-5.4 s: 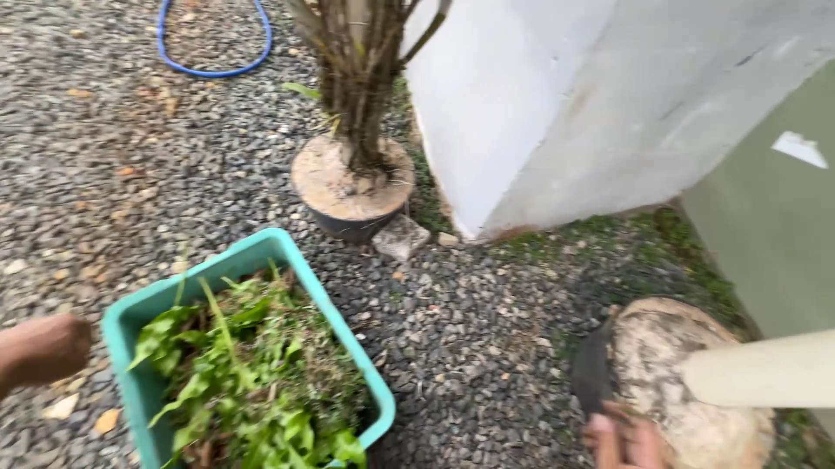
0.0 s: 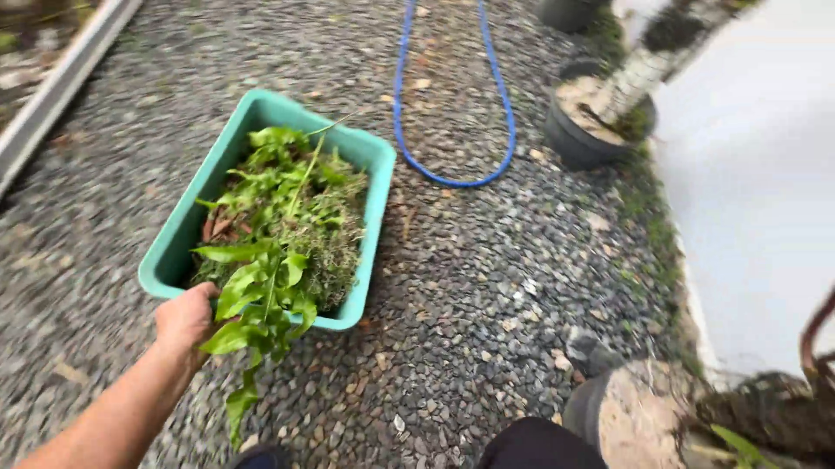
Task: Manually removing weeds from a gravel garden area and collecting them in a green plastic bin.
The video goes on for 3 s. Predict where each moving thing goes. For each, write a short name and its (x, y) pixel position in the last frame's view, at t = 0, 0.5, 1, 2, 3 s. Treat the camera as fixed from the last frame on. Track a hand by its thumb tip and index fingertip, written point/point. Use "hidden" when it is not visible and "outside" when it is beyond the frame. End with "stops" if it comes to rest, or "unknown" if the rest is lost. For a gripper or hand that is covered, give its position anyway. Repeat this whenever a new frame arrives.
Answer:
green plastic bin: (271, 211) (389, 138) (424, 111) stops
brown dry twig: hidden (419, 257) (431, 244) (416, 134) (409, 135)
left hand: (212, 289)/(208, 294) (324, 180)/(333, 183) (418, 252)/(415, 241) (447, 162)/(455, 131) (500, 258)/(494, 211)

